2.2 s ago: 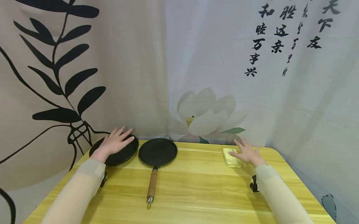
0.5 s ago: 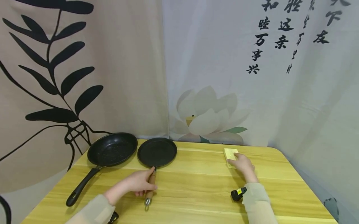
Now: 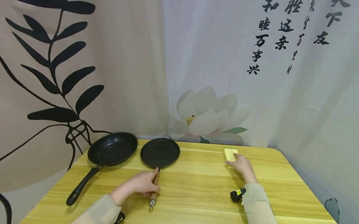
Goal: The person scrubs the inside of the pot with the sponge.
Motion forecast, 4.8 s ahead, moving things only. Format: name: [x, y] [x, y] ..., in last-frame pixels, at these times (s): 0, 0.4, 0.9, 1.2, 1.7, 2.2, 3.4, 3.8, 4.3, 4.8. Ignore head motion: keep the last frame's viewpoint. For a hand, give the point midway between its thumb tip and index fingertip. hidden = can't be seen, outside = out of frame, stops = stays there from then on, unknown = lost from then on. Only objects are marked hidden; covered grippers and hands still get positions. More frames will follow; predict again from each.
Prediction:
small flat black pan with wooden handle: [160, 154] [170, 155] [182, 156] stops
yellow sponge: [232, 158] [232, 158] [232, 157] [231, 157] [233, 158] [229, 153] [206, 154] [198, 156] [192, 158] [192, 161]
left hand: [157, 177] [167, 179] [180, 180] [181, 180] [181, 179] [181, 179] [182, 180] [182, 181] stops

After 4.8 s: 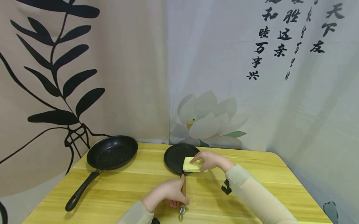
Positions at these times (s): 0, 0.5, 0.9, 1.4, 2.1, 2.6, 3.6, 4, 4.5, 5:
yellow sponge: [193, 164] [190, 165] [187, 165] [183, 166] [180, 164] [177, 163] [175, 159] [175, 157] stops
right hand: [193, 166] [189, 167] [185, 168] [179, 169] [174, 168] [172, 167] [170, 162] [170, 160] stops

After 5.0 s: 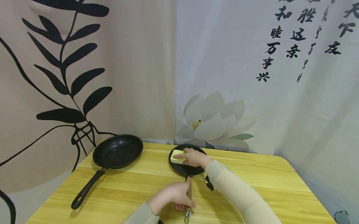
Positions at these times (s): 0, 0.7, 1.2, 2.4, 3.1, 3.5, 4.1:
yellow sponge: [181, 157] [181, 156] [182, 155] [188, 153] [196, 155] [201, 157] [206, 161]
right hand: [175, 160] [175, 159] [176, 158] [182, 155] [189, 154] [194, 155] [198, 159]

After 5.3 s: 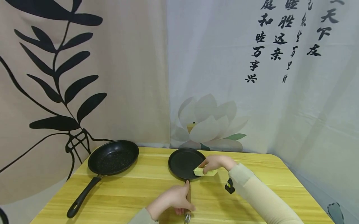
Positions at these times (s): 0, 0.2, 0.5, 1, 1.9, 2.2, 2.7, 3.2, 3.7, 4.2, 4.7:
yellow sponge: [205, 170] [205, 171] [205, 170] [204, 169] [203, 171] [199, 171] [195, 172] [192, 170] [188, 168] [186, 168] [184, 168]
right hand: [197, 171] [198, 170] [198, 170] [198, 169] [196, 171] [193, 171] [189, 172] [187, 171] [183, 172] [181, 172] [178, 172]

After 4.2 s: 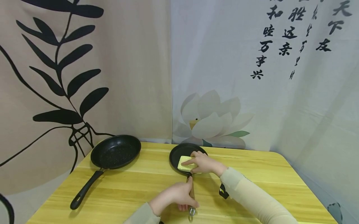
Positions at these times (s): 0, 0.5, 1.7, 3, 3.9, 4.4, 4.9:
yellow sponge: [188, 164] [186, 164] [183, 162] [180, 157] [181, 154] [183, 153] [184, 153]
right hand: [183, 168] [181, 168] [177, 164] [174, 159] [176, 156] [177, 155] [179, 154]

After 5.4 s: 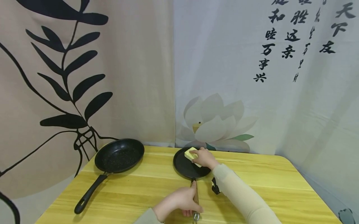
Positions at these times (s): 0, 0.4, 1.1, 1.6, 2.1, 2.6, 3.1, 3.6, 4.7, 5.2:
yellow sponge: [193, 156] [195, 157] [197, 160] [195, 163] [194, 165] [190, 166] [186, 165] [185, 163] [190, 157] [196, 158]
right hand: [187, 156] [189, 157] [190, 160] [190, 164] [188, 166] [184, 167] [180, 166] [179, 163] [184, 157] [189, 158]

